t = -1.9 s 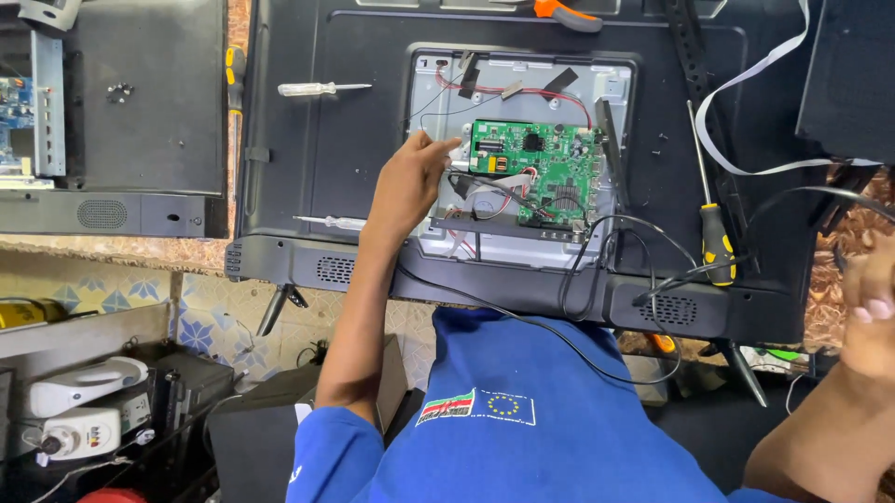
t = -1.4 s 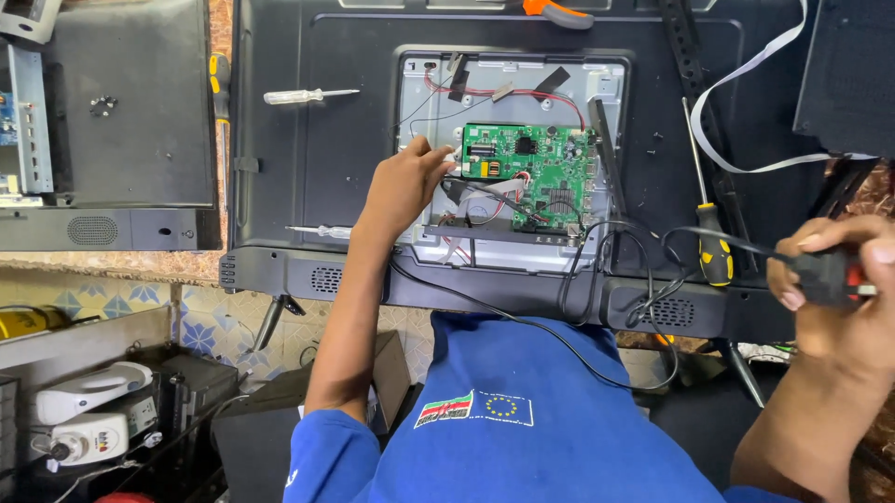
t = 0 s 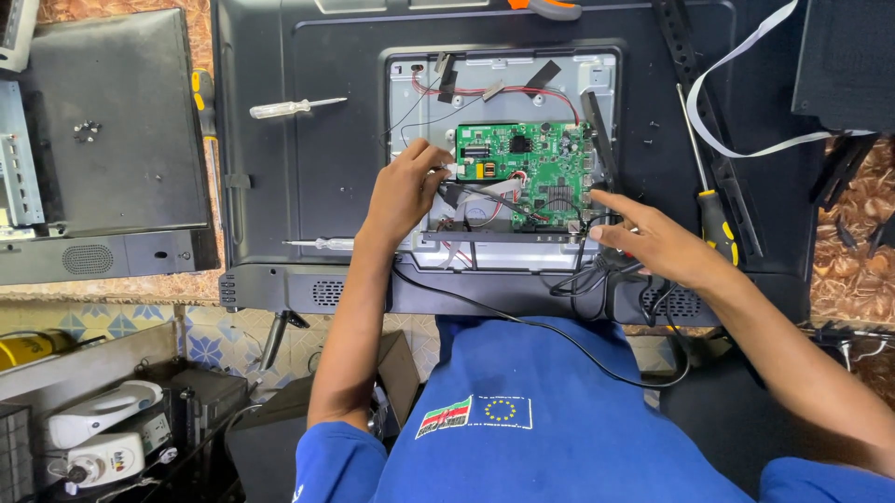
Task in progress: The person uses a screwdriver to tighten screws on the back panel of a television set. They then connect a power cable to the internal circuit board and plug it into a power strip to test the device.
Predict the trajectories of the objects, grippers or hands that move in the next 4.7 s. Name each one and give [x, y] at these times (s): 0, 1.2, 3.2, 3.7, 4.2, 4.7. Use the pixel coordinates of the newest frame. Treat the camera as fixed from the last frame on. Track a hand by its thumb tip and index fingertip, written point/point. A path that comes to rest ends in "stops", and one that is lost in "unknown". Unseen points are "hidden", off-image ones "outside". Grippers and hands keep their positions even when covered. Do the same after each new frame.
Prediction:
black power cord with plug: [615, 279] [617, 287] [687, 284] [688, 259] [693, 263] [700, 272]
left hand: [446, 172]/[450, 166] [452, 174]/[456, 166] [444, 160]/[446, 153] [452, 162]/[451, 151] [452, 158]/[454, 155] [439, 146]/[441, 143]

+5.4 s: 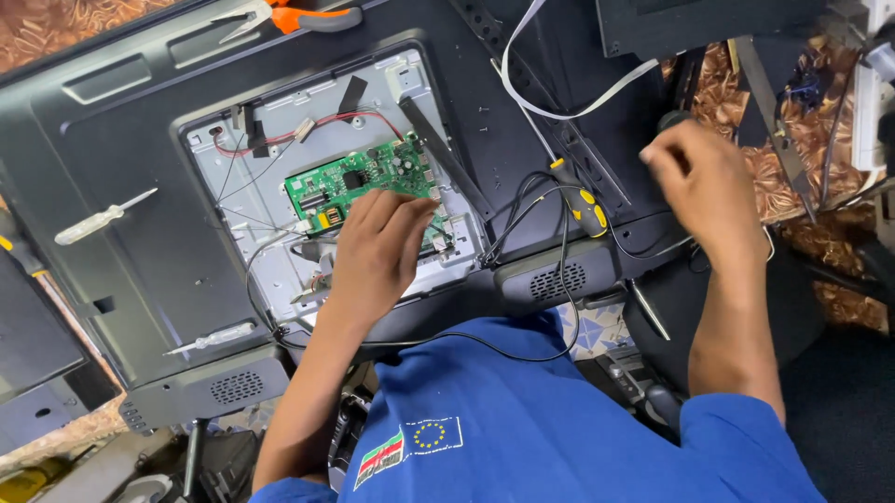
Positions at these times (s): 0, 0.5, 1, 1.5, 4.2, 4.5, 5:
black power cord with plug: [565, 245] [545, 247] stops
long screwdriver with black and yellow handle: [561, 169] [567, 171] [623, 150] [639, 147] hidden [648, 236] [653, 120]
small black screw: [484, 130] hidden hidden hidden [436, 264] [413, 277] [450, 216]
left hand: [427, 215]/[431, 208] [487, 176]/[501, 168] [504, 190]/[512, 185] [517, 209]/[533, 204] [438, 266]/[439, 250] [416, 277]/[417, 266] [384, 275]/[335, 203]
right hand: [655, 153]/[658, 153] [590, 222]/[590, 171] [679, 189]/[708, 165] [711, 194]/[719, 171] unknown

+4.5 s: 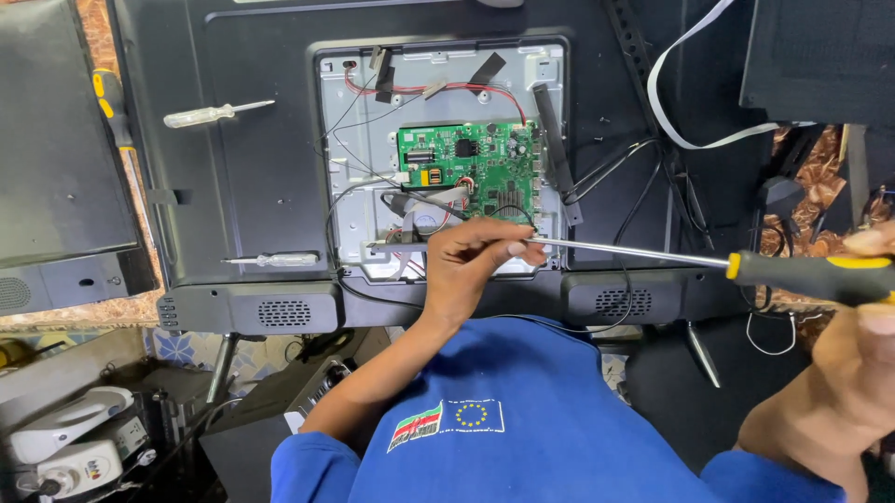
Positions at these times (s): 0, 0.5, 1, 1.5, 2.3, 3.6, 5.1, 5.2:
long screwdriver with black and yellow handle: [755, 268] [745, 175] [572, 67] [550, 60] [513, 109] [477, 93] [467, 108] [468, 118]
small black screw: [530, 240] [513, 212] [461, 128] hidden hidden hidden hidden hidden
left hand: [522, 244]/[529, 233] [495, 232]/[475, 150] [424, 145]/[430, 125] [425, 145]/[432, 126] [422, 146]/[431, 123] [447, 132]/[477, 114] stops
right hand: [879, 299]/[857, 246] [837, 183]/[798, 196] [578, 45]/outside [543, 41]/[561, 1] [586, 122]/[445, 93] [488, 90]/[473, 40] [507, 132]/[429, 57] [522, 108]/[430, 74]

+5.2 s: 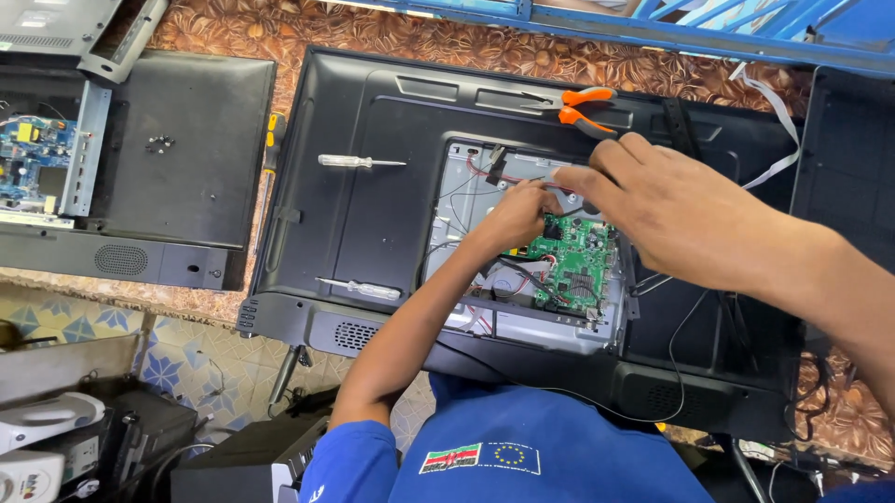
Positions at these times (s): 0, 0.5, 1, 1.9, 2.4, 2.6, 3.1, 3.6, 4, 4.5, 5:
long screwdriver with black and yellow handle: [589, 205] [600, 190] [598, 198] [599, 201] [608, 195] [607, 200] [608, 204] [619, 190] [620, 189] [615, 179] [361, 229]
left hand: [528, 220]/[558, 217] [530, 219]/[560, 217] [530, 216]/[561, 215] [529, 216]/[565, 215] [530, 216]/[565, 215] [531, 215]/[566, 216] [531, 215]/[564, 216] [530, 216]/[563, 217] [530, 216]/[563, 217] [534, 215]/[563, 218] [561, 211]/[574, 221]
right hand: [630, 208]/[571, 171] [620, 196]/[611, 178] [619, 221]/[584, 164] [617, 204]/[603, 188] [608, 189]/[628, 167] [628, 205]/[607, 178] [612, 201]/[641, 190] [620, 201]/[630, 169] [619, 204]/[621, 162] [609, 195]/[619, 155] [365, 277]/[366, 282]

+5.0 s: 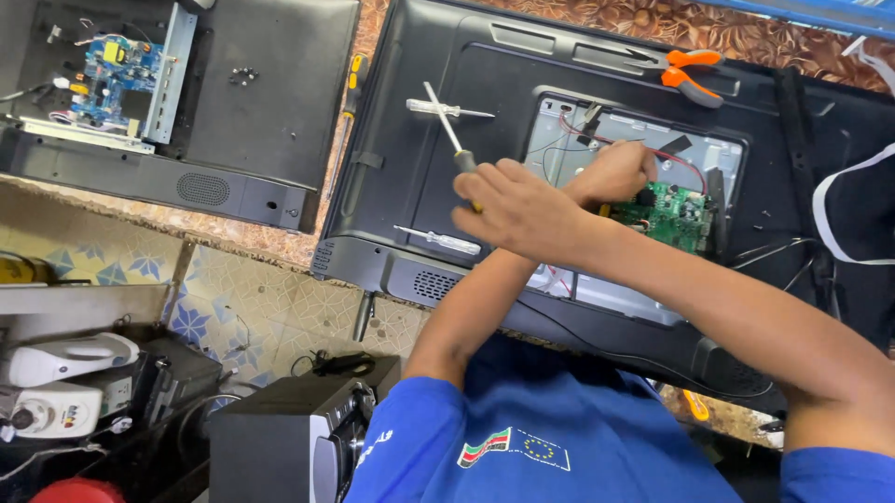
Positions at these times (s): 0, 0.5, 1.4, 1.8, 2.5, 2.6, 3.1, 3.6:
long screwdriver with black and yellow handle: [463, 159] [387, 180] [488, 242] stops
left hand: [644, 174]/[655, 185] [644, 183]/[654, 187] [709, 202]/[726, 194] outside [846, 502]/[843, 497] outside outside outside
right hand: [468, 206]/[469, 211] [402, 219]/[402, 226] outside outside outside outside outside outside

